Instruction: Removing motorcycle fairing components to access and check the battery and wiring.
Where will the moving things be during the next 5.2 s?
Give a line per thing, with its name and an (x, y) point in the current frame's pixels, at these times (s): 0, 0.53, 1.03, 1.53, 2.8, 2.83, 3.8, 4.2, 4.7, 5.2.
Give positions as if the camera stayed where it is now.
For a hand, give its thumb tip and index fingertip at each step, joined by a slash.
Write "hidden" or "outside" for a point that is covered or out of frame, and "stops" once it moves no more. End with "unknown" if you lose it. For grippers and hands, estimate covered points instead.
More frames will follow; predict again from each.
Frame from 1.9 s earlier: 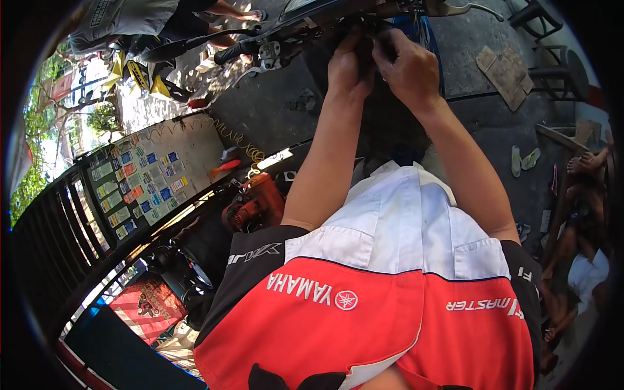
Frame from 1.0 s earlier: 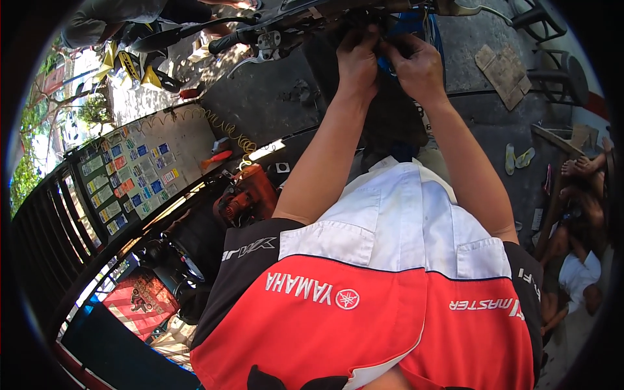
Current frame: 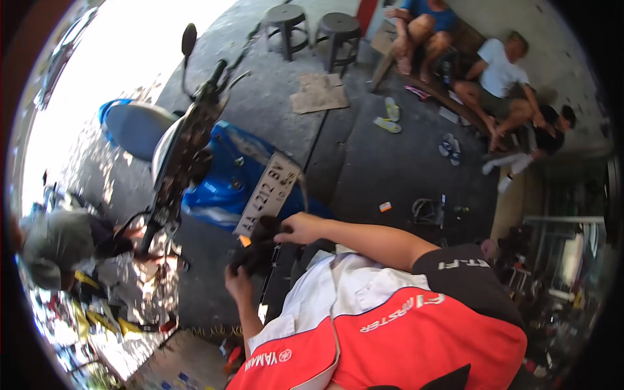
dark cloth rag: (255, 249) (363, 233) hidden hidden outside outside hidden hidden hidden hidden
blue headlight fairing: hidden hidden hidden hidden outside outside (439, 357) (426, 255) (313, 187) (296, 155)
left hand: (242, 264)/(239, 258) (329, 193)/(322, 177) (234, 76)/(221, 69) (230, 79)/(224, 73) (338, 236)/(348, 207) (343, 236)/(353, 208) (403, 357)/(411, 336) (365, 280)/(388, 258) (272, 248)/(273, 225) (287, 226)/(282, 204)
right hand: (278, 240)/(287, 235) (400, 253)/(401, 250) (406, 325)/(402, 327) (400, 348)/(394, 348) outside outside (434, 368)/(432, 367) (427, 269)/(431, 260) (346, 181)/(327, 177) (326, 120)/(292, 137)

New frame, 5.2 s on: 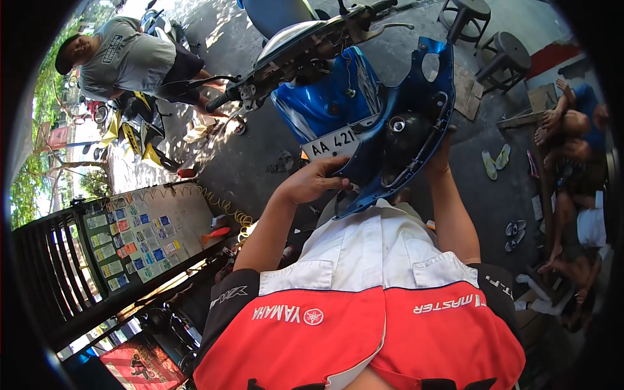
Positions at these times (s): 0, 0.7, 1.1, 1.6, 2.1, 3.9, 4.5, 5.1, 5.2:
blue headlight fairing: (405, 132) (418, 101) (408, 97) (377, 111) (374, 109) (367, 105) (365, 101) stops
headlight wires with bulb socket: (349, 93) (350, 92) (341, 98) (336, 91) (348, 85) stops
left hand: (350, 183)/(361, 161) (355, 97)/(347, 78) (342, 104)/(334, 85) (334, 94)/(334, 95) (346, 86)/(347, 87) (343, 89)/(337, 88) (342, 95)/(342, 93) (337, 99)/(339, 88) (330, 103)/(330, 91)
right hand: (451, 125)/(413, 113) (447, 89)/(432, 79) (437, 81)/(417, 72) (415, 85)/(396, 77) (407, 81)/(384, 80) (384, 93)/(388, 85) (379, 89)/(385, 81) (378, 86)/(385, 79) (378, 83)/(386, 77)

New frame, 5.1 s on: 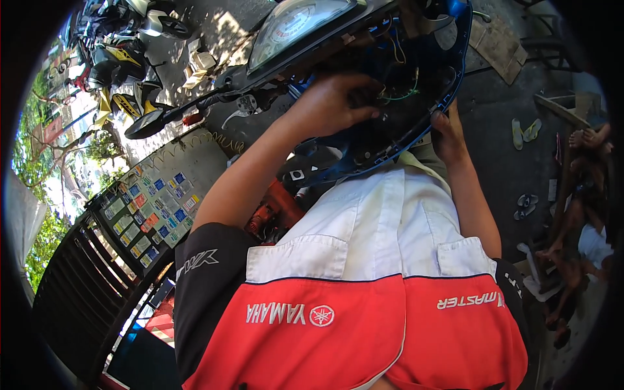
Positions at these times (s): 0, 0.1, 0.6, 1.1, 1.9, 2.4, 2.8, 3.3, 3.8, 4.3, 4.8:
blue headlight fairing: (408, 115) (407, 112) (402, 120) (389, 117) (344, 97) (346, 98) (355, 107) (357, 106) (359, 104) (356, 105) (363, 107)
left hand: (374, 116)/(376, 93) (364, 128)/(364, 99) (394, 92)/(395, 65) (313, 138)/(315, 100) (280, 104)/(286, 94) (286, 103)/(290, 91) (292, 108)/(288, 96) (297, 101)/(296, 98) (300, 101)/(300, 91) (303, 100)/(298, 91) (305, 99)/(302, 88)
right hand: (433, 114)/(437, 74) (434, 111)/(440, 74) (440, 100)/(429, 69) (438, 87)/(416, 70) (411, 69)/(401, 47) (419, 75)/(407, 41) (426, 75)/(412, 47) (433, 68)/(416, 50) (419, 66)/(411, 44) (422, 64)/(413, 47) (436, 65)/(423, 50)

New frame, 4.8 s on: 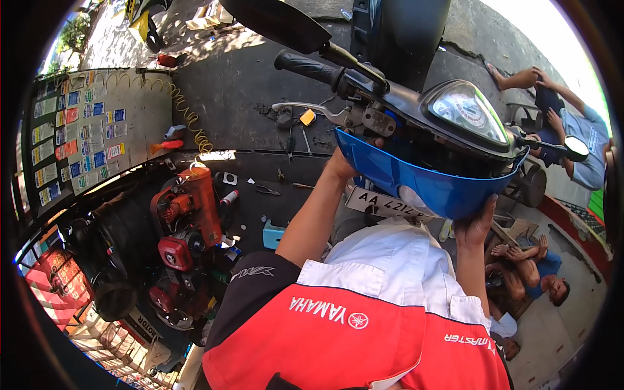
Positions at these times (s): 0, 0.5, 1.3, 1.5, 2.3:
blue headlight fairing: (427, 186) (428, 183) (423, 171) (424, 170) (434, 147)
left hand: (382, 144)/(380, 130) (381, 146)/(383, 129) (352, 126)/(352, 114) (353, 123)/(352, 110) (361, 114)/(349, 99)

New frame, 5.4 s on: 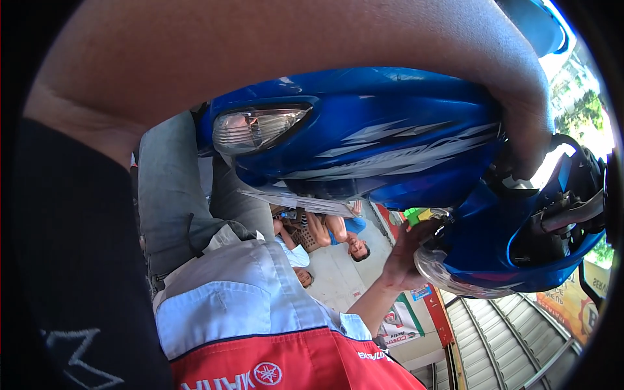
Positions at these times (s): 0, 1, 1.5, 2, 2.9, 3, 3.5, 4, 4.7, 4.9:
blue headlight fairing: (497, 244) (488, 251) (488, 254) (487, 245) (452, 194) (456, 193) (456, 227) (453, 217) (460, 226) (458, 224)
right hand: (452, 266)/(449, 228) (444, 257)/(452, 224) (448, 262)/(450, 237) (445, 248)/(447, 220) (454, 233)/(464, 207) (455, 227)/(467, 204) (464, 223)/(474, 200) (461, 209)/(465, 186) (486, 258)/(509, 207) (493, 248)/(514, 206)

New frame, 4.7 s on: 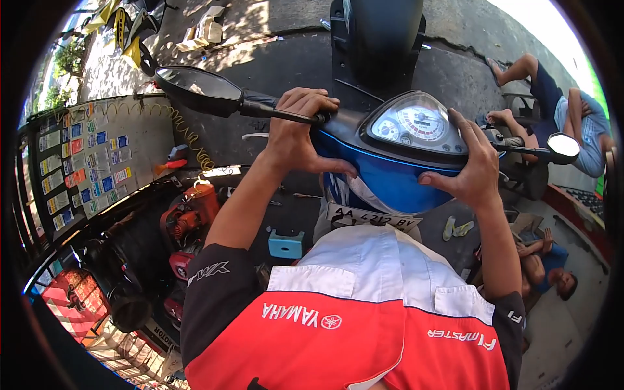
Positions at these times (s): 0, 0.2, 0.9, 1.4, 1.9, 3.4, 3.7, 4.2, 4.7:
blue headlight fairing: (390, 180) (387, 184) (397, 187) (419, 190) (414, 151) (407, 191) stops
left hand: (351, 168)/(333, 110) (359, 172)/(333, 108) (368, 162)/(323, 105) (365, 159)/(287, 131) (348, 158)/(370, 133) (242, 287)/(239, 286) (238, 254)/(233, 248) (249, 182)/(251, 180) (268, 189)/(270, 189)
right hand: (418, 180)/(457, 113) (411, 169)/(456, 107) (427, 188)/(455, 110) (456, 177)/(489, 168) (453, 191)/(436, 155) (321, 267)/(326, 255) (323, 238)/(331, 230) (316, 131)/(320, 130) (377, 115)/(383, 111)

